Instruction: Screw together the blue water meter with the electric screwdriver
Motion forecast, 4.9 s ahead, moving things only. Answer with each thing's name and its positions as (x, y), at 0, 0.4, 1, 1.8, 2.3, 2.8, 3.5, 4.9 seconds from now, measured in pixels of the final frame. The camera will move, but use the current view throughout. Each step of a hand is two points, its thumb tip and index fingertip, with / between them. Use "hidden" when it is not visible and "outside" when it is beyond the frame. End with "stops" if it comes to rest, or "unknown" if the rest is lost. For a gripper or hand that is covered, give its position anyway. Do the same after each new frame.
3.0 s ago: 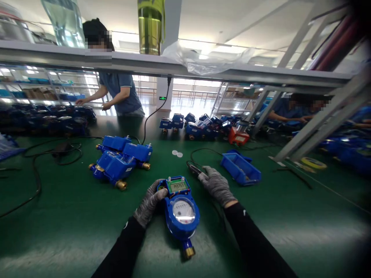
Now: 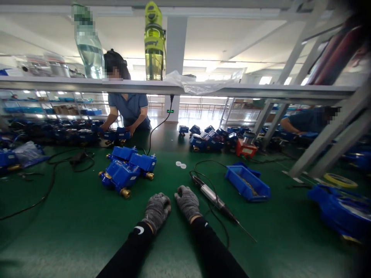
left hand: (169, 207)/(171, 204) (166, 199)/(166, 196) (168, 200)/(165, 196) stops
right hand: (178, 194)/(179, 191) (171, 197)/(169, 193) (170, 200)/(165, 198) (170, 199)/(167, 195) (170, 199)/(166, 197) (170, 199)/(165, 196) (169, 199)/(164, 198) (171, 198)/(168, 198)

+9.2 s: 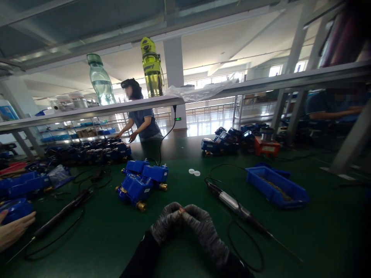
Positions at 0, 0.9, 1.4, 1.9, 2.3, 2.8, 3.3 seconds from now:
left hand: (181, 213)/(182, 211) (185, 214)/(180, 206) (189, 212)/(183, 208) unknown
right hand: (180, 212)/(181, 214) (186, 210)/(185, 214) stops

